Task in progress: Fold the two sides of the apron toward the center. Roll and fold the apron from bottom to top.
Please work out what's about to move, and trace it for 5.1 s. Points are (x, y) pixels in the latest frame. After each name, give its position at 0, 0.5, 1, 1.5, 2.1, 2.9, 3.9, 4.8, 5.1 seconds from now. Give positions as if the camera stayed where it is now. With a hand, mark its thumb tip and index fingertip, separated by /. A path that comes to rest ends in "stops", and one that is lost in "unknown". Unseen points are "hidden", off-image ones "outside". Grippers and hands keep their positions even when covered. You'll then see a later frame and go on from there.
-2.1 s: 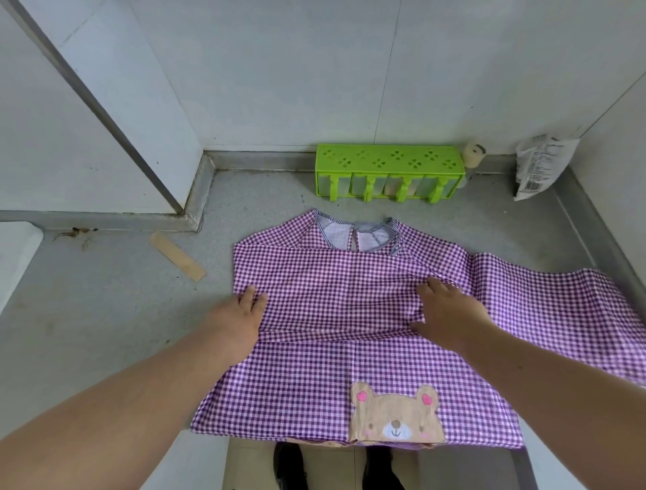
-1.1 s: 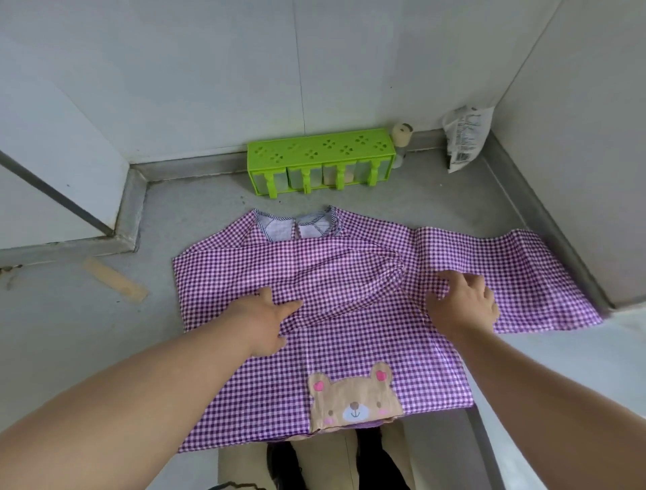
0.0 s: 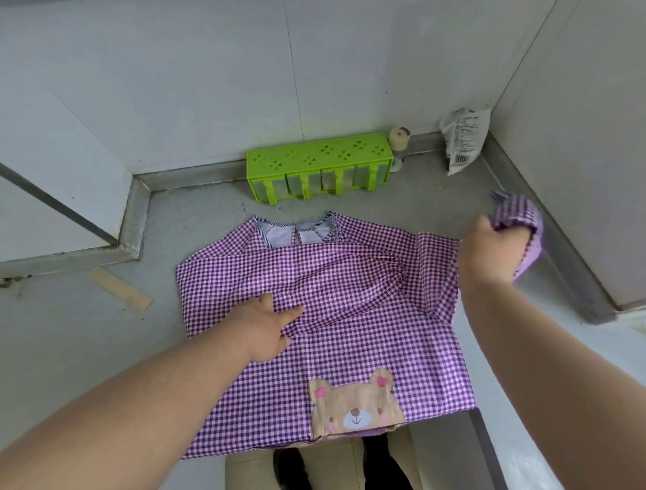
purple checkered apron: (328, 325) (308, 328) (304, 328) (303, 330) (304, 336) (287, 317) (282, 320) (273, 335) (275, 343)
left hand: (291, 336)/(302, 301) (276, 339)/(276, 309) (242, 286)/(225, 269) (219, 285)/(220, 281) (203, 320)/(187, 319) (181, 274)/(164, 272) (212, 373)/(219, 320) (174, 442)/(158, 427) (152, 438)/(155, 451)
right hand: (485, 229)/(484, 233) (323, 294)/(321, 304) (321, 327)/(325, 273) (321, 327)/(325, 269) (358, 294)/(360, 256) (355, 251)/(360, 241) (284, 334)/(279, 293) (266, 417)/(251, 345) (263, 409)/(263, 337)

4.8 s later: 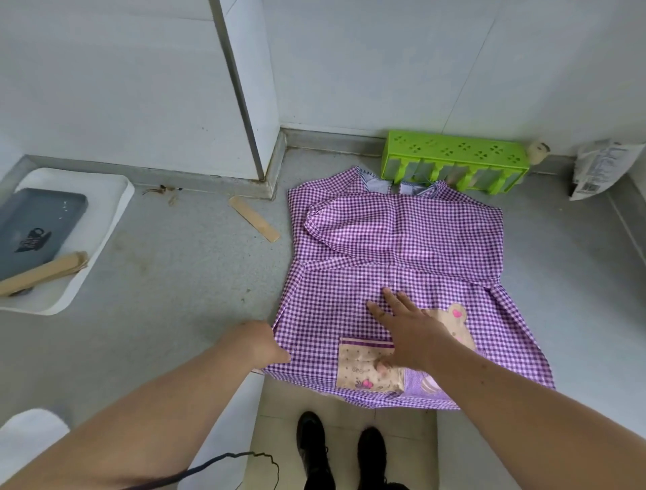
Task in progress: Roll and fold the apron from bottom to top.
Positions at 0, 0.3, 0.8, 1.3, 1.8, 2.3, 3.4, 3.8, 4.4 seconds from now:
purple checkered apron: (394, 293) (398, 299) (400, 315) (401, 329) (403, 335) (409, 353) (430, 362) (428, 361) (425, 343)
left hand: (289, 356)/(270, 342) (278, 346)/(273, 358) (282, 344)/(264, 341) (279, 389)/(277, 389) (298, 358)/(301, 360) (314, 343)/(311, 342) (305, 368)/(346, 344) (328, 360)/(332, 357) (321, 318)/(327, 310)
right hand: (376, 360)/(370, 295) (376, 352)/(382, 292) (540, 423)/(547, 429) (526, 428)/(534, 425) (538, 412)/(529, 420) (550, 380)/(531, 394) (575, 372)/(579, 343) (537, 397)/(530, 349) (555, 382)/(527, 364)

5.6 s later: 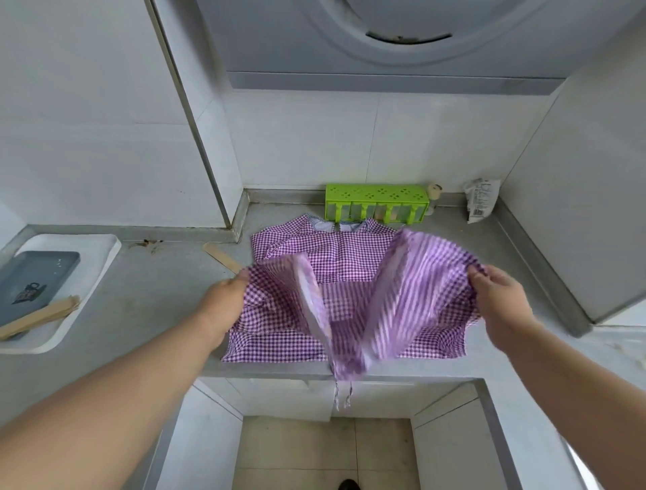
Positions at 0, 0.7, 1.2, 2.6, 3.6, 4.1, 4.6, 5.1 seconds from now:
purple checkered apron: (348, 298) (342, 311) (344, 302) (343, 289) (340, 288) (342, 283) (342, 287) (345, 291)
left hand: (247, 269)/(261, 290) (284, 303)/(283, 313) (262, 250)/(269, 255) (263, 231)/(252, 238) (285, 278)/(287, 255) (289, 280)/(292, 255) (289, 292)/(294, 280) (305, 286)/(294, 263)
right hand: (467, 274)/(458, 281) (427, 315)/(429, 319) (445, 277)/(439, 276) (409, 229)/(418, 225) (360, 250)/(354, 236) (365, 218)/(359, 203) (357, 253)/(357, 234) (365, 264)/(374, 246)

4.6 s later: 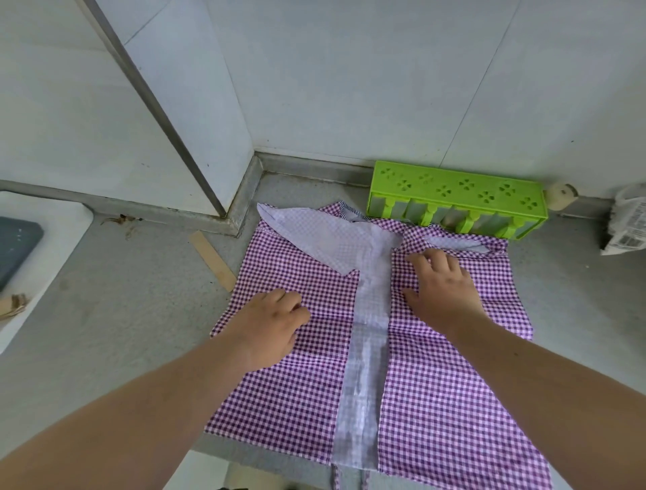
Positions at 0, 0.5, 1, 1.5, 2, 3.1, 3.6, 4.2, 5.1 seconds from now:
purple checkered apron: (371, 343) (375, 346) (372, 341) (368, 355) (357, 396) (284, 487) (329, 400) (347, 362) (345, 359)
left hand: (292, 337)/(302, 317) (317, 328)/(308, 284) (300, 370)/(300, 354) (267, 441)/(288, 377) (208, 458)/(236, 443) (153, 435)/(149, 428) (213, 298)/(208, 310) (260, 268)/(259, 258) (316, 369)/(335, 302)
right hand: (406, 289)/(411, 255) (415, 310)/(435, 276) (412, 353)/(419, 332) (400, 484)/(415, 422) outside outside (440, 349)/(430, 346) (426, 314)/(418, 310) (356, 342)/(341, 322)

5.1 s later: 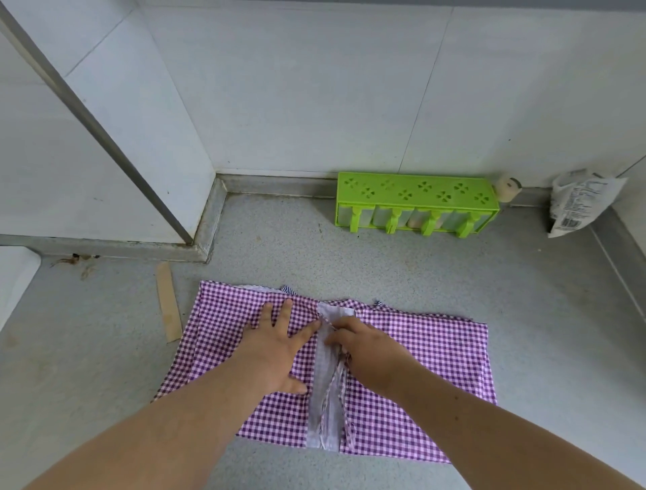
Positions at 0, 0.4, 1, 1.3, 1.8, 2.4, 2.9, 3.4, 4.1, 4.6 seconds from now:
purple checkered apron: (333, 372) (332, 374) (337, 375) (339, 374) (335, 372) (335, 374) (336, 374) (333, 382) (381, 390) (377, 386)
left hand: (305, 387)/(316, 316) (306, 392)/(315, 317) (304, 392)/(315, 317) (305, 392)/(316, 316) (307, 386)/(315, 313) (226, 378)/(177, 366) (209, 376)/(200, 361) (243, 334)/(248, 306) (338, 416)/(336, 383) (310, 437)/(329, 355)
right hand: (341, 353)/(324, 335) (341, 342)/(337, 339) (356, 254)/(358, 261) (375, 247)/(372, 250) (332, 347)/(327, 309) (352, 400)/(364, 348) (358, 407)/(364, 348) (382, 408)/(386, 364) (456, 394)/(471, 374) (386, 434)/(410, 370)

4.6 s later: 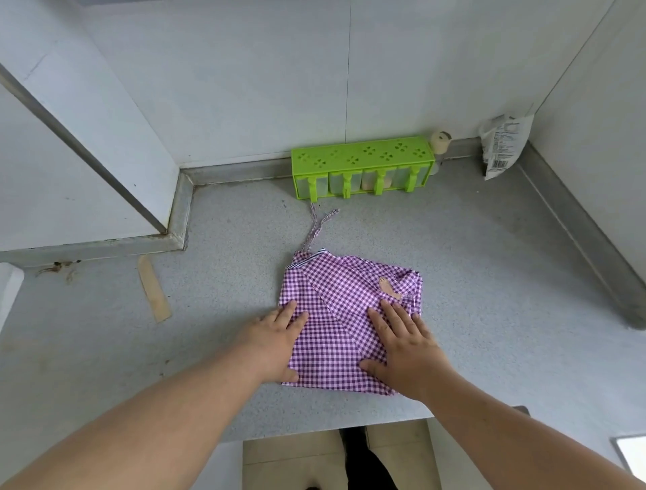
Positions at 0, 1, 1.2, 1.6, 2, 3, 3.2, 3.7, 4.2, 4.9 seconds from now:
purple checkered apron: (348, 323) (346, 320) (348, 321) (347, 321) (348, 322) (347, 306) (345, 301) (342, 297) (341, 291) (338, 292)
left hand: (297, 375)/(304, 307) (305, 368)/(307, 286) (308, 368)/(307, 285) (293, 370)/(297, 291) (305, 375)/(318, 306) (282, 349)/(301, 324) (288, 323)/(279, 332) (287, 296)/(280, 297) (310, 295)/(323, 268) (297, 273)/(303, 263)
right hand: (359, 358)/(375, 305) (352, 291)/(358, 253) (321, 333)/(328, 290) (344, 326)/(359, 284) (345, 328)/(358, 284) (377, 338)/(373, 337) (374, 333)/(377, 308) (374, 276)/(382, 276) (362, 264)/(370, 260) (338, 266)/(341, 270)

